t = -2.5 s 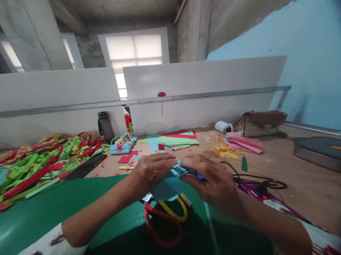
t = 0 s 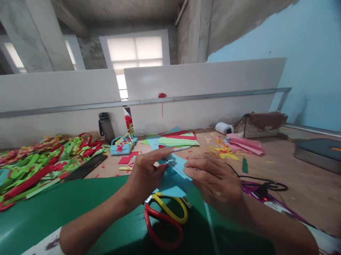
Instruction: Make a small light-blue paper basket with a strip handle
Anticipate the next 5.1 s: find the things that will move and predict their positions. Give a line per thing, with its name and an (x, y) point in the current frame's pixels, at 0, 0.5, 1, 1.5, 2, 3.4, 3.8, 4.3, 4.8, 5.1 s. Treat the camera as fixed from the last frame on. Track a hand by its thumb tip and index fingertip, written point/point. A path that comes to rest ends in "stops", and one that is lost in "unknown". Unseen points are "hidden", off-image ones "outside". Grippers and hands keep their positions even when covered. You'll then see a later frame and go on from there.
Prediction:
light-blue folded paper basket: (174, 176) (174, 179) (175, 189) (168, 185) (169, 183) (174, 189) (168, 185) (170, 188) (170, 190) (171, 192)
left hand: (164, 163)/(174, 152) (172, 170)/(183, 159) (176, 173)/(187, 171) (169, 166)/(178, 167) (169, 169)/(178, 169) (178, 177)/(185, 176) (172, 172)/(179, 171) (174, 175)/(181, 175) (176, 178)/(183, 175) (178, 181)/(187, 179)
right hand: (192, 174)/(184, 176) (191, 177)/(183, 178) (188, 176)/(182, 176) (185, 171)/(179, 171) (190, 171)/(179, 170) (195, 180)/(185, 181) (191, 177)/(179, 179) (189, 179)/(180, 182) (189, 179)/(180, 175) (189, 180)/(180, 179)

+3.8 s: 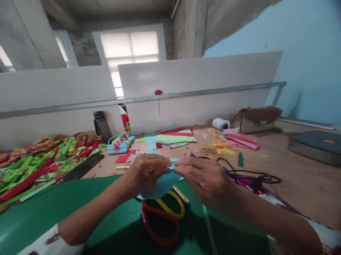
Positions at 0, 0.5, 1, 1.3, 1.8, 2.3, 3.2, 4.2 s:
light-blue folded paper basket: (164, 183) (165, 185) (165, 187) (166, 190) (166, 192) (166, 184) (168, 185) (168, 187)
left hand: (167, 170)/(175, 168) (170, 172)/(177, 172) (171, 175)/(178, 171) (173, 178)/(182, 176) (173, 180)/(184, 179) (173, 180)/(183, 174) (171, 182)/(179, 182) (172, 183)/(181, 176)
right hand: (186, 174)/(174, 176) (184, 175)/(176, 179) (184, 176)/(175, 172) (184, 177)/(175, 176) (184, 182)/(176, 180) (189, 189)/(178, 182) (188, 177)/(179, 178) (190, 177)/(180, 177)

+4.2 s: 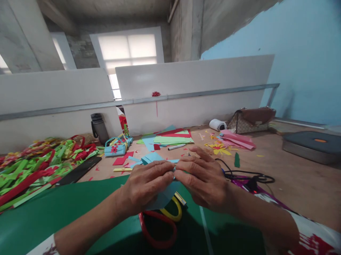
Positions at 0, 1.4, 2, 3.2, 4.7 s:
light-blue folded paper basket: (164, 188) (162, 187) (163, 184) (166, 185) (153, 171)
blue hot glue gun: hidden hidden (195, 174) (195, 174) (193, 156)
left hand: (168, 184)/(176, 177) (166, 175)/(174, 175) (163, 167)/(172, 167) (166, 171)/(175, 171) (148, 157)/(155, 151)
right hand: (185, 178)/(176, 179) (182, 174)/(172, 176) (180, 168)/(172, 171) (177, 167)/(174, 165) (195, 163)/(188, 151)

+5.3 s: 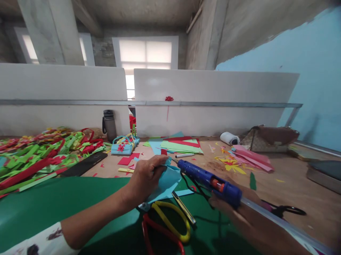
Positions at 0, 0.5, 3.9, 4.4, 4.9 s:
blue hot glue gun: (212, 183) (207, 180) hidden hidden (213, 174)
left hand: (161, 164)/(170, 161) (163, 168)/(167, 164) (166, 168)/(174, 171) (166, 169)/(174, 172) (162, 164)/(170, 167)

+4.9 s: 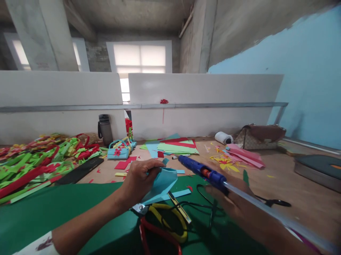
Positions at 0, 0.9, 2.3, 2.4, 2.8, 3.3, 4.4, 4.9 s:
light-blue folded paper basket: (163, 183) (161, 184) (169, 202) (169, 203) (171, 205) (172, 206) (177, 175) (169, 173)
blue hot glue gun: (205, 174) (190, 181) (195, 176) stops
left hand: (157, 167)/(165, 169) (157, 167)/(164, 168) (169, 180)/(176, 182) (170, 181)/(177, 183) (170, 183)/(176, 186) (171, 186)/(174, 193) (172, 170)/(168, 181) (174, 175)/(156, 190)
right hand: (208, 180)/(199, 167) (203, 180)/(193, 169) (181, 183)/(177, 186) (181, 185)/(177, 187) (181, 187)/(179, 192) (189, 187)/(179, 188) (196, 199)/(185, 192) (194, 204)/(181, 197)

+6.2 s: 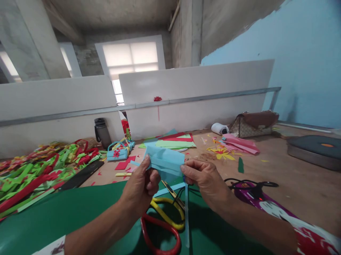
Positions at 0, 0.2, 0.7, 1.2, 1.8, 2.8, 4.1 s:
light-blue folded paper basket: (166, 161) (166, 162) (162, 163) (160, 166) (157, 167) (165, 179) (163, 183)
left hand: (151, 154)/(150, 171) (152, 156)/(152, 169) (163, 161)/(159, 162) (161, 159)/(160, 156) (162, 181)/(163, 185) (154, 191)/(154, 188) (148, 190)/(150, 197)
right hand: (180, 167)/(186, 177) (180, 168)/(186, 177) (175, 178)/(184, 188) (173, 185)/(179, 193) (179, 167)/(181, 174) (175, 182)/(177, 187) (181, 191)/(182, 196)

